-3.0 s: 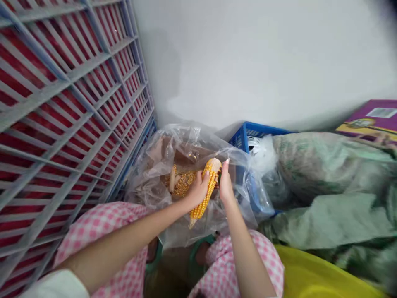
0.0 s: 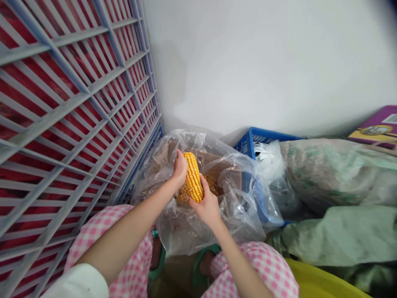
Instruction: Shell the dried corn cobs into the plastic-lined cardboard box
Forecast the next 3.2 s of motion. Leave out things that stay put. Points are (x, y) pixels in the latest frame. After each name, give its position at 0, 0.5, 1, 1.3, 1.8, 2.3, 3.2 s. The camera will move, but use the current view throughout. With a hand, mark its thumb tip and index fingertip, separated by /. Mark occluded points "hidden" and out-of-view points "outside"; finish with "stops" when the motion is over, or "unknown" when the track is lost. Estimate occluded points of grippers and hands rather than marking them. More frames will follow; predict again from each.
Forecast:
yellow dried corn cob: (194, 178) (209, 190) (195, 187) (198, 183) (204, 189) (209, 191) (209, 185)
left hand: (178, 150)/(188, 157) (193, 156)/(200, 165) (195, 155)/(195, 167) (196, 152)/(196, 162) (202, 152)/(203, 162) (206, 155)/(204, 160) (201, 154)/(205, 155)
right hand: (190, 198)/(200, 176) (204, 201)/(213, 183) (192, 206)/(204, 185) (194, 201)/(206, 182) (201, 201)/(208, 181) (208, 198)/(210, 183) (210, 194)/(212, 179)

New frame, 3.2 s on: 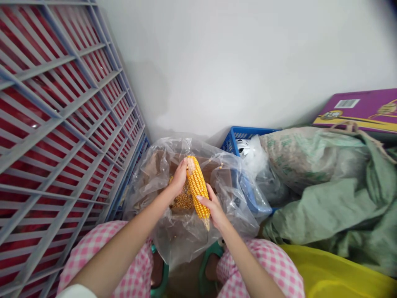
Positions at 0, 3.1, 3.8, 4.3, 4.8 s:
yellow dried corn cob: (198, 189) (202, 183) (202, 182) (197, 183) (195, 186)
right hand: (199, 197)/(201, 182) (202, 187)/(202, 182) (202, 187)/(203, 180) (194, 200)/(202, 175) (194, 201)/(198, 179)

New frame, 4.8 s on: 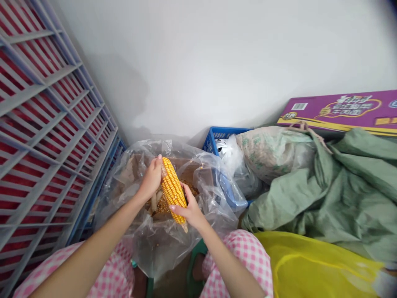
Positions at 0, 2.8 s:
yellow dried corn cob: (173, 191) (179, 185)
left hand: (162, 157)/(167, 162) (181, 175)/(184, 175)
right hand: (172, 208)/(177, 183) (176, 199)/(184, 179)

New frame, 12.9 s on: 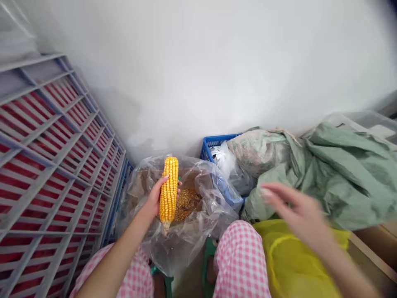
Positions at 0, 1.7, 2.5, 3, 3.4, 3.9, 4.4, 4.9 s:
yellow dried corn cob: (169, 191) (176, 212) (176, 207) (176, 206) (176, 204) (177, 206) (176, 208) (176, 215)
small green-handled pick tool: (180, 183) (191, 198) (201, 190) (207, 189) (207, 189) (206, 189) (199, 192) (193, 201)
left hand: (169, 178)/(177, 178) (185, 202)/(184, 203) (188, 199)/(189, 198) (188, 202)/(190, 199) (188, 201)/(190, 197) (188, 202)/(190, 198) (188, 203)/(190, 201) (186, 210)/(184, 212)
right hand: (239, 197)/(233, 196) (190, 194)/(189, 199) (199, 188)/(200, 192) (202, 189)/(203, 193) (203, 188)/(203, 192) (203, 189)/(203, 193) (197, 192)/(197, 194) (192, 200)/(191, 204)

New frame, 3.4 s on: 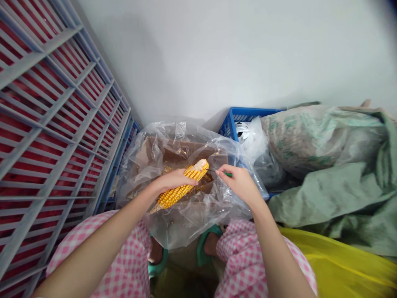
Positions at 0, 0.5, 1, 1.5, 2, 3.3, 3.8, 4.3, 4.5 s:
yellow dried corn cob: (182, 185) (182, 186) (181, 189) (180, 194) (185, 195) (184, 185) (185, 185) (187, 192) (187, 191)
small green-handled pick tool: (225, 174) (225, 175) (212, 175) (203, 182) (201, 177) (216, 175) (215, 176) (204, 175) hidden
left hand: (198, 185)/(200, 179) (198, 186)/(200, 179) (197, 186)/(199, 183) (192, 192)/(189, 192) (198, 191)/(196, 192) (197, 185)/(197, 180) (198, 183)/(199, 178) (198, 181)/(197, 184) (197, 178)/(197, 183)
right hand: (220, 172)/(218, 177) (220, 173)/(219, 178) (210, 174)/(210, 177) (201, 181)/(200, 184) (199, 177)/(200, 180) (211, 175)/(211, 180) (211, 174)/(210, 178) (204, 175)/(202, 181) (202, 173)/(199, 179)

